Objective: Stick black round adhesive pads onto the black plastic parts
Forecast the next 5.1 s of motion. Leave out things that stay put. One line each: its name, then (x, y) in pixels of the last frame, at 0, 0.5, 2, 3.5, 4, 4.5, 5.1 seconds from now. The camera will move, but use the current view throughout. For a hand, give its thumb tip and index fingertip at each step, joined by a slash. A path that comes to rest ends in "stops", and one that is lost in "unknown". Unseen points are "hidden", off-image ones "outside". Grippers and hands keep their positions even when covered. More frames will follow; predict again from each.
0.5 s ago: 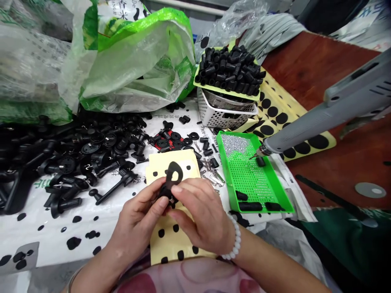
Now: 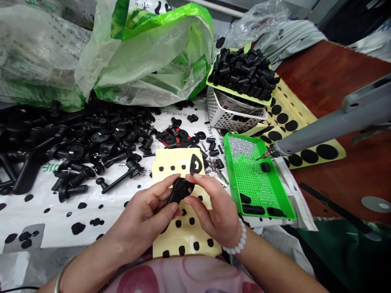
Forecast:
black plastic handle part: (179, 192) (179, 193) (188, 199) (209, 201) stops
black ring-shaped adhesive pad: (195, 165) (188, 167) (203, 170) hidden hidden hidden hidden
gray electric screwdriver: (339, 116) (339, 116) (339, 116) (339, 116) (339, 116) outside (346, 128)
left hand: (181, 202)/(184, 174) (182, 201)/(187, 174) (184, 204)/(189, 181) (218, 189)/(214, 184) unknown
right hand: (190, 198)/(190, 176) (185, 200)/(183, 176) (201, 202)/(208, 179) (349, 96)/outside (369, 95)/outside (308, 102)/(340, 84) (286, 126)/(298, 123)

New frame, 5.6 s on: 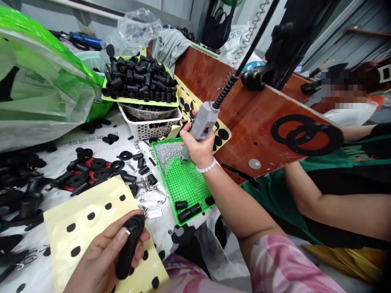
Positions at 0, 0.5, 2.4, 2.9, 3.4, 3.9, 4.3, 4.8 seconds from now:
black plastic handle part: (130, 244) (130, 242) (137, 237) (134, 238) (134, 235) stops
black ring-shaped adhesive pad: hidden hidden hidden (114, 136) (199, 112) (203, 112) stops
gray electric screwdriver: (200, 128) (204, 126) hidden hidden (210, 137) (213, 134) stops
left hand: (134, 227)/(141, 215) (134, 223)/(141, 211) (146, 214)/(151, 205) (142, 214)/(149, 204) (142, 218)/(145, 207) stops

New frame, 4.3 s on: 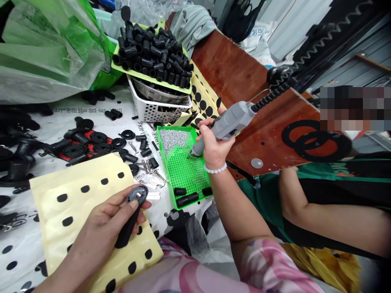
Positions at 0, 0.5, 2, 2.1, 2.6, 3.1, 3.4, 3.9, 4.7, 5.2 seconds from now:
black plastic handle part: (131, 214) (131, 214) (132, 210) (132, 211) (133, 209) (122, 215) (112, 212) (106, 210) stops
black ring-shaped adhesive pad: (219, 103) (218, 104) (141, 103) (135, 109) (143, 101) (144, 170) (144, 190) (111, 209) (113, 206) (114, 204)
gray electric screwdriver: (226, 126) (226, 127) (223, 149) (223, 157) (232, 153) (239, 108) stops
left hand: (143, 200)/(142, 190) (143, 198)/(142, 189) (147, 202)/(151, 184) (147, 202)/(151, 185) (148, 200)/(148, 183) (128, 208)/(132, 180) (121, 212)/(119, 179) (113, 222)/(114, 180) (117, 219)/(116, 182) (117, 217)/(118, 182)
right hand: (201, 125)/(224, 104) (202, 126)/(221, 107) (130, 172)/(161, 120) (129, 178)/(146, 126) (143, 178)/(167, 118) (216, 153)/(216, 128) (160, 187)/(161, 189) (119, 198)/(127, 203) (120, 194)/(121, 190) (121, 193)/(124, 191)

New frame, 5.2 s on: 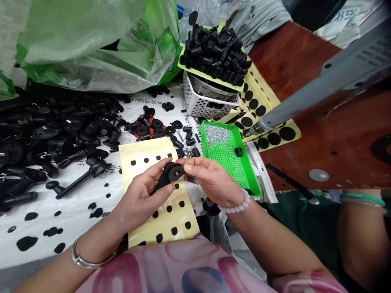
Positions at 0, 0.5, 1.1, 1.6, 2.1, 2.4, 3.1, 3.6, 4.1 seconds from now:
black plastic handle part: (168, 177) (167, 177) (169, 172) (168, 173) (166, 176) (162, 179) (161, 179) (166, 181) (112, 188)
black ring-shaped adhesive pad: (176, 173) (174, 172) (172, 168) (171, 168) (169, 169) (167, 167) (165, 167) (169, 174) (116, 185)
left hand: (178, 183)/(172, 159) (177, 183)/(172, 159) (174, 171)/(170, 158) (173, 171)/(169, 158) (172, 173)/(167, 159) (163, 167)/(164, 157) (165, 164)/(164, 157) (166, 169)/(168, 164) (106, 187)/(117, 170)
right hand: (183, 166)/(182, 165) (182, 164)/(181, 166) (180, 163)/(177, 163) (179, 162)/(180, 169) (180, 163)/(179, 168) (176, 159)/(176, 164) (176, 159)/(175, 163) (167, 161)/(171, 161) (145, 175)/(144, 174)

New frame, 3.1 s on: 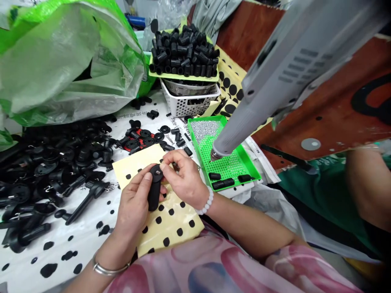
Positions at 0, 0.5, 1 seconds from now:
black plastic handle part: (155, 186) (157, 187) (108, 205)
black ring-shaped adhesive pad: (156, 173) (159, 180) (112, 202)
left hand: (155, 172)/(156, 164) (154, 176)/(159, 170) (102, 205)/(111, 188)
right hand: (164, 164)/(164, 168) (153, 168)/(158, 167) (135, 186)/(135, 185)

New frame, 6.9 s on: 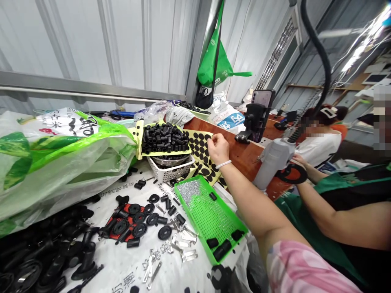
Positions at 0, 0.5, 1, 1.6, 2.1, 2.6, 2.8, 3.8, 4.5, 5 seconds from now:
yellow sheet full of black round pads: (203, 153) (170, 159) (14, 187) (137, 247) (138, 279) (136, 266) (147, 250) (135, 252) (138, 243) (137, 244)

